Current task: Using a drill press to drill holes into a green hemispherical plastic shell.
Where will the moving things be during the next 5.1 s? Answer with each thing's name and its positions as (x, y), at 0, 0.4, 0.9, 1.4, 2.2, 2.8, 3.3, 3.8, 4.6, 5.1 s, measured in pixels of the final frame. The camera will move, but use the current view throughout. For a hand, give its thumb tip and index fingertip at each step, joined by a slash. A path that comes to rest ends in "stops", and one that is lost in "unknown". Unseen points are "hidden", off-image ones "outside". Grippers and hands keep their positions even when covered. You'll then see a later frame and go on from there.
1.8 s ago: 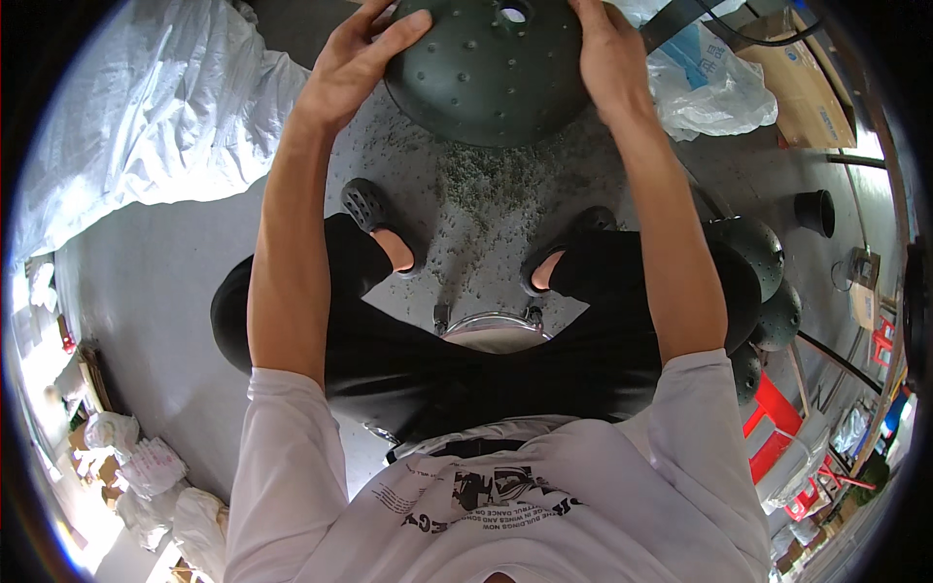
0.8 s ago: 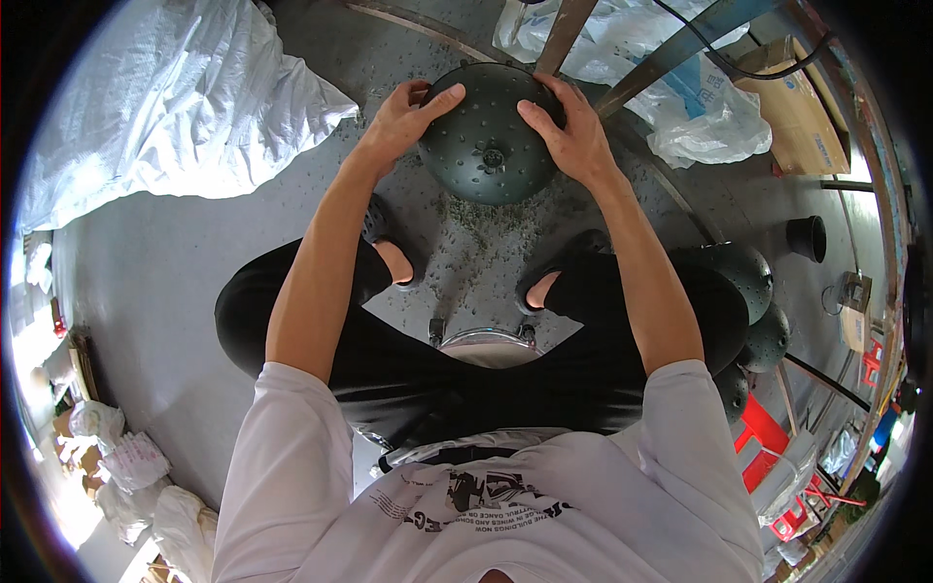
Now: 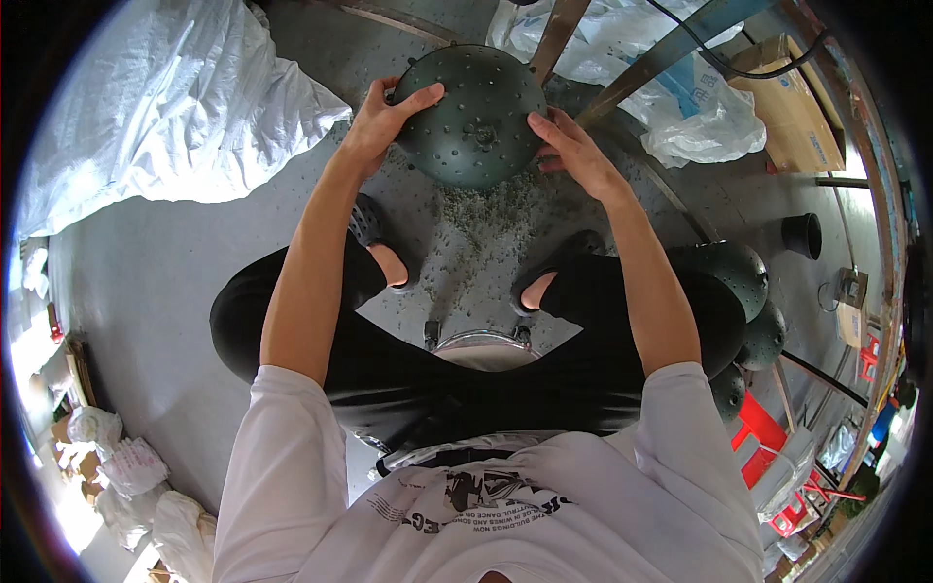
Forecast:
green perforated hemispherical plastic shell: (469, 117) (482, 110) (496, 122) (491, 124) (492, 108) (492, 107) (491, 109) (488, 110) (485, 112) (482, 117)
left hand: (443, 89)/(403, 85) (441, 97)/(410, 73) (459, 116)/(427, 81) (458, 102)/(433, 81) (458, 65)/(433, 59) (456, 60)/(436, 57) (454, 58)/(437, 58) stops
right hand: (534, 113)/(535, 111) (528, 122)/(552, 88) (535, 103)/(559, 79) (531, 97)/(552, 75) (541, 71)/(559, 62) (544, 67)/(560, 61) (544, 65)/(559, 62) (543, 65)/(558, 65) (540, 64)/(557, 67) (543, 63)/(552, 71)

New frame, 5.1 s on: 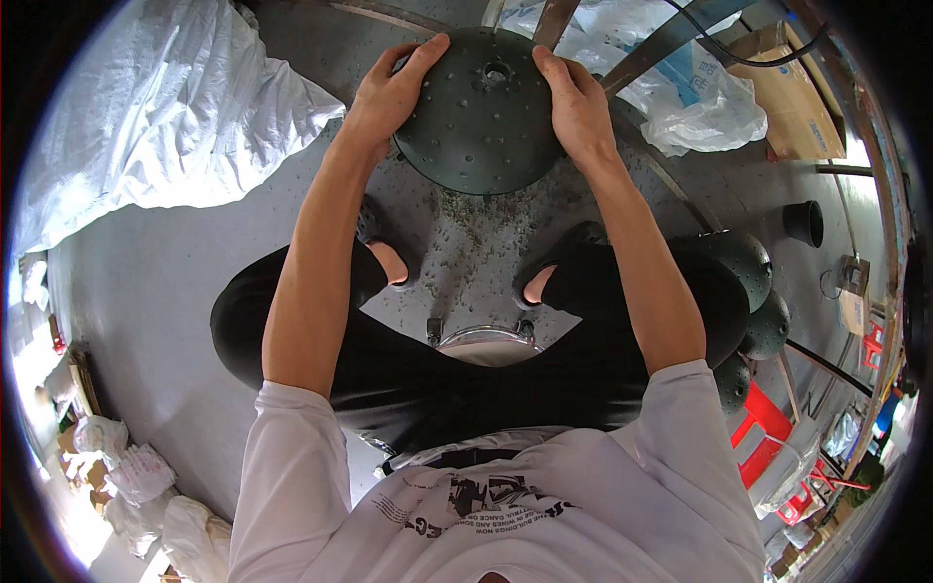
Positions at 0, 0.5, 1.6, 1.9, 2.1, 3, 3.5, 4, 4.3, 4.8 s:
green perforated hemispherical plastic shell: (480, 109) (480, 107) (474, 143) (466, 130) (457, 113) (485, 99) (505, 116) (515, 101) (516, 100) (520, 116)
left hand: (446, 43)/(423, 52) (449, 33)/(422, 43) (447, 83)/(411, 94) (410, 68)/(413, 87) (388, 64)/(396, 83) (431, 82)/(410, 70) (437, 95)/(426, 86) (449, 101)/(439, 107) (451, 100)/(444, 109) (460, 107)/(451, 106)
right hand: (541, 53)/(550, 61) (558, 44)/(557, 56) (526, 105)/(524, 79) (552, 92)/(541, 79) (531, 105)/(527, 97) (535, 91)/(556, 70) (561, 78)/(560, 79) (577, 73)/(575, 70) (576, 73)/(578, 69) (586, 70)/(575, 72)

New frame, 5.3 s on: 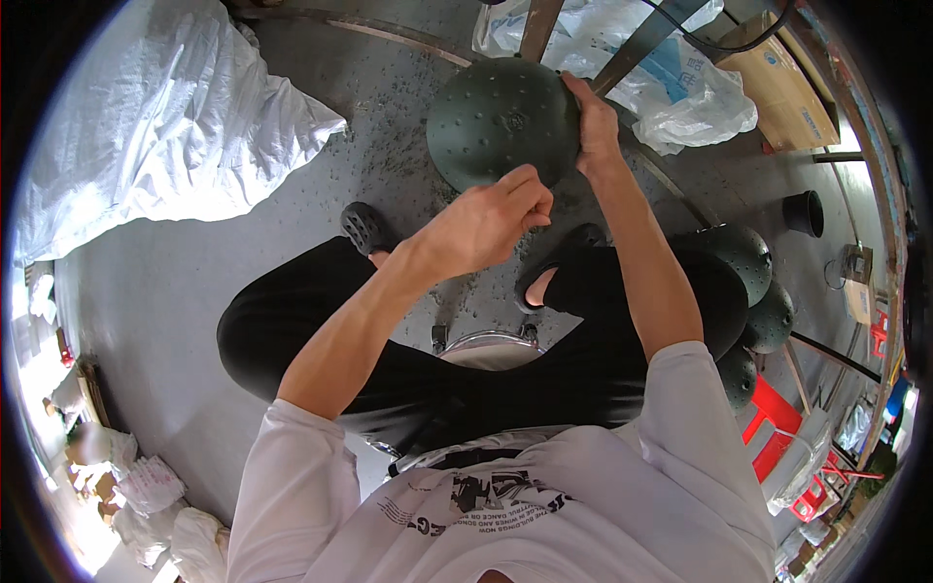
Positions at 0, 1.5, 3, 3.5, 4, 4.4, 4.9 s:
green perforated hemispherical plastic shell: (503, 124) (467, 123) (482, 105) stops
left hand: (524, 202)/(524, 197) (434, 100)/(398, 87) (455, 85)/(427, 52) (455, 80)/(428, 54) unknown
right hand: (567, 74)/(554, 81) (507, 94)/(527, 77) (513, 72)/(558, 61) (515, 68)/(558, 63) stops

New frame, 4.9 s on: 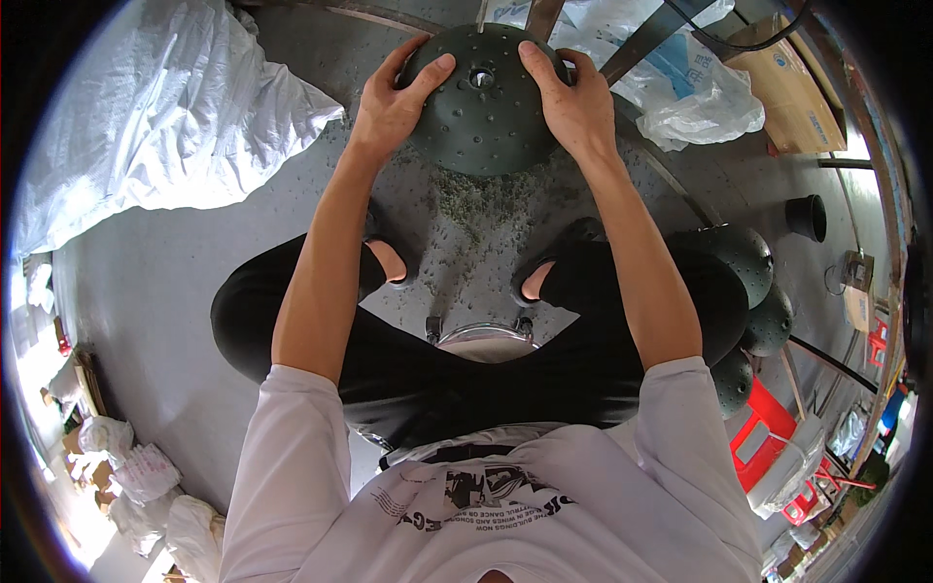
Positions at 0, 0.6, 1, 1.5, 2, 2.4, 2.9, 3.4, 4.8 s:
green perforated hemispherical plastic shell: (483, 99) (480, 101) (477, 103) (478, 103) (477, 102) (479, 102) (477, 103) (475, 104) (466, 109)

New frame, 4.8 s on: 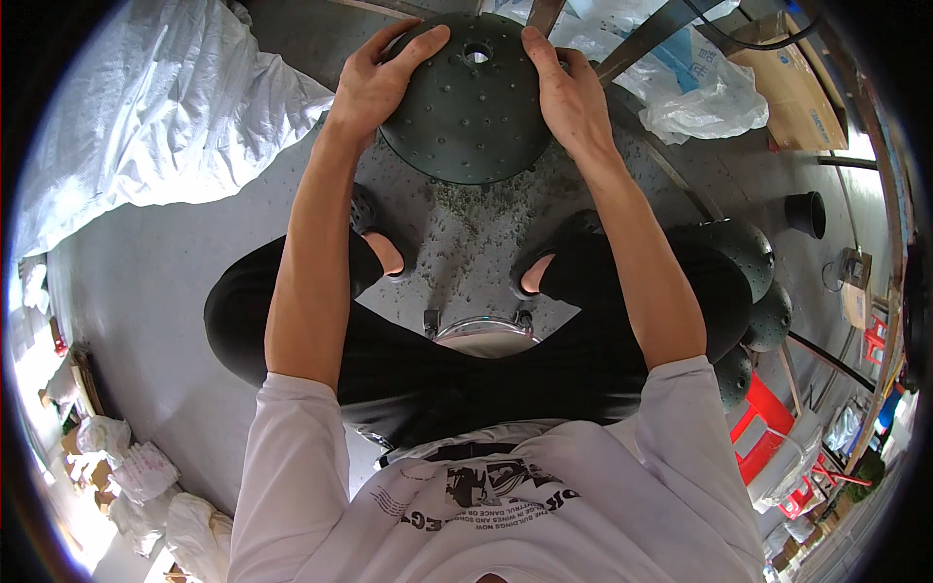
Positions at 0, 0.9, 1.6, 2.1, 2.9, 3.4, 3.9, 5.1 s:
green perforated hemispherical plastic shell: (469, 98) (462, 96) (467, 71) (459, 115) (481, 131) (505, 148) (561, 145) (693, 235)
left hand: (437, 33)/(422, 29) (436, 18)/(419, 26) outside (450, 97)/(410, 56) (452, 107)/(426, 82) (455, 97)/(452, 107) (509, 185)/(492, 81) (626, 279)/(662, 181)
right hand: (525, 36)/(554, 56) (527, 16)/(544, 55) outside/(548, 22) (515, 81)/(533, 72) (525, 94)/(530, 75) (542, 136)/(536, 105) (621, 132)/(617, 104) (748, 215)/(749, 209)

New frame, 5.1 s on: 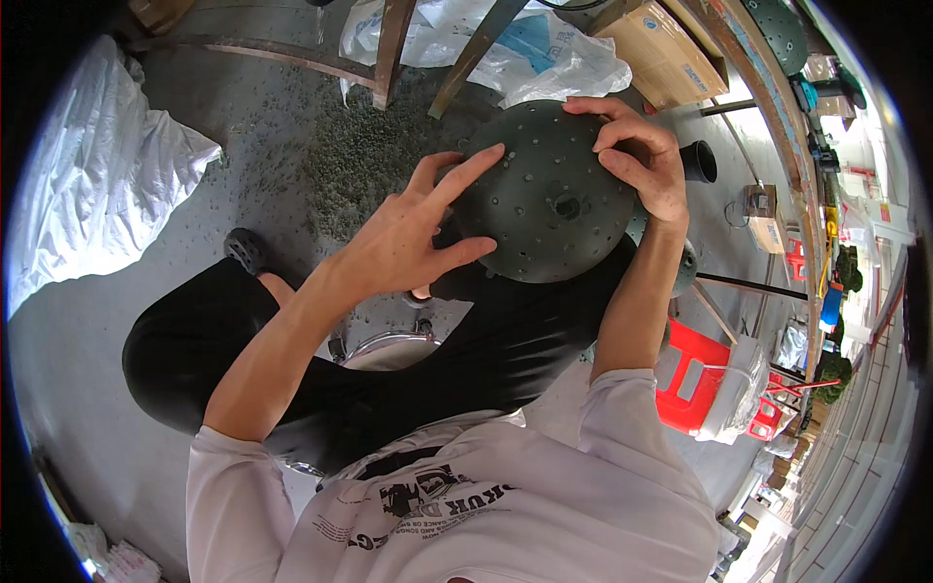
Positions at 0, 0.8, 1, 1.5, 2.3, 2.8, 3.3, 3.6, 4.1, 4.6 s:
green perforated hemispherical plastic shell: (542, 191) (560, 184) (558, 180) (558, 176) (726, 225) (725, 325) (665, 344) (629, 337) (569, 311) (569, 308)
left hand: (486, 250)/(498, 148) (513, 244)/(518, 138) (507, 241)/(515, 135) (492, 234)/(508, 129) (619, 237)/(712, 147) (670, 320)/(744, 264) (626, 337)/(683, 279) (602, 327)/(651, 282) (518, 299)/(526, 251) (538, 317)/(543, 262)
right hand: (598, 158)/(597, 151) (617, 163)/(613, 145) (613, 191)/(611, 147) (603, 231)/(604, 148) (721, 304)/(784, 245) (710, 374)/(763, 342) (645, 386)/(701, 353) (613, 370)/(659, 350) (578, 330)/(611, 318) (579, 319)/(594, 313)

